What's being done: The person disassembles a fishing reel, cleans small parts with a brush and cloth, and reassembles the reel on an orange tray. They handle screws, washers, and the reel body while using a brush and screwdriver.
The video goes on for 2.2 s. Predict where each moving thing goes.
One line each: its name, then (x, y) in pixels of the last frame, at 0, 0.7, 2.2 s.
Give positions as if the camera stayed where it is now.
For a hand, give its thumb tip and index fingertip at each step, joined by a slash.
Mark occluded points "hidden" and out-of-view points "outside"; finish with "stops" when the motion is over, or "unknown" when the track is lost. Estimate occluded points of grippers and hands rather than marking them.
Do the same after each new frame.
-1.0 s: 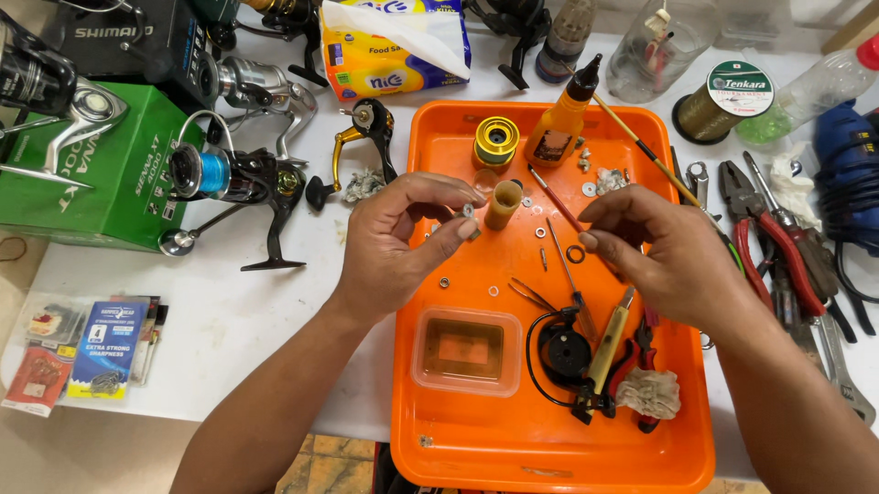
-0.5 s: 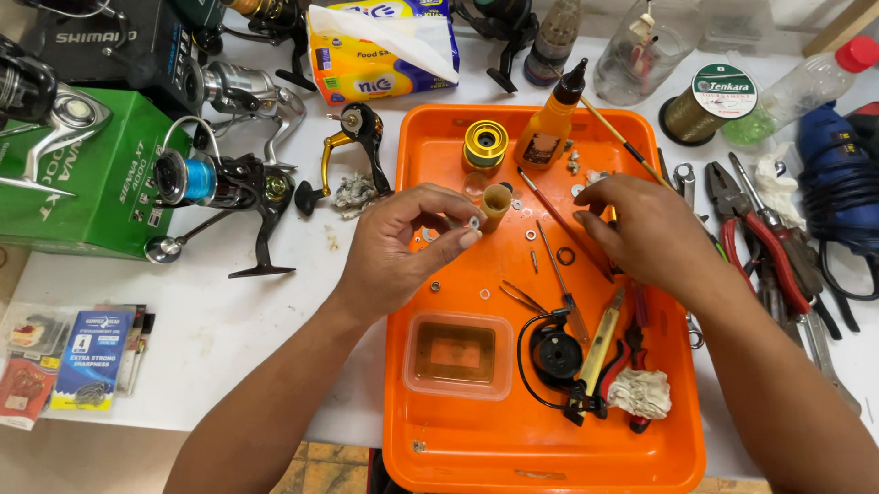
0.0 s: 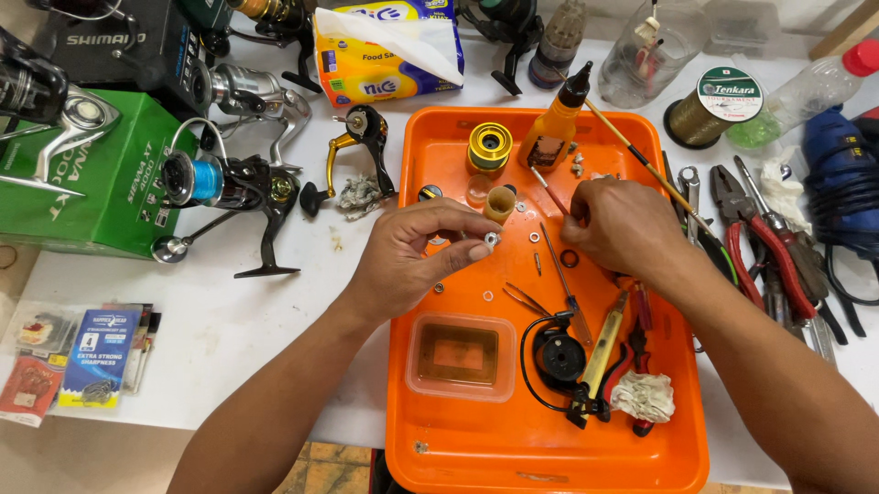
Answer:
red-handled paintbrush: (567, 214) (711, 289) (582, 286)
left hand: (491, 250)/(495, 225) (488, 249)/(503, 236) (530, 304)/(538, 295)
right hand: (570, 222)/(584, 219) (697, 286)/(664, 266) (540, 311)/(542, 291)

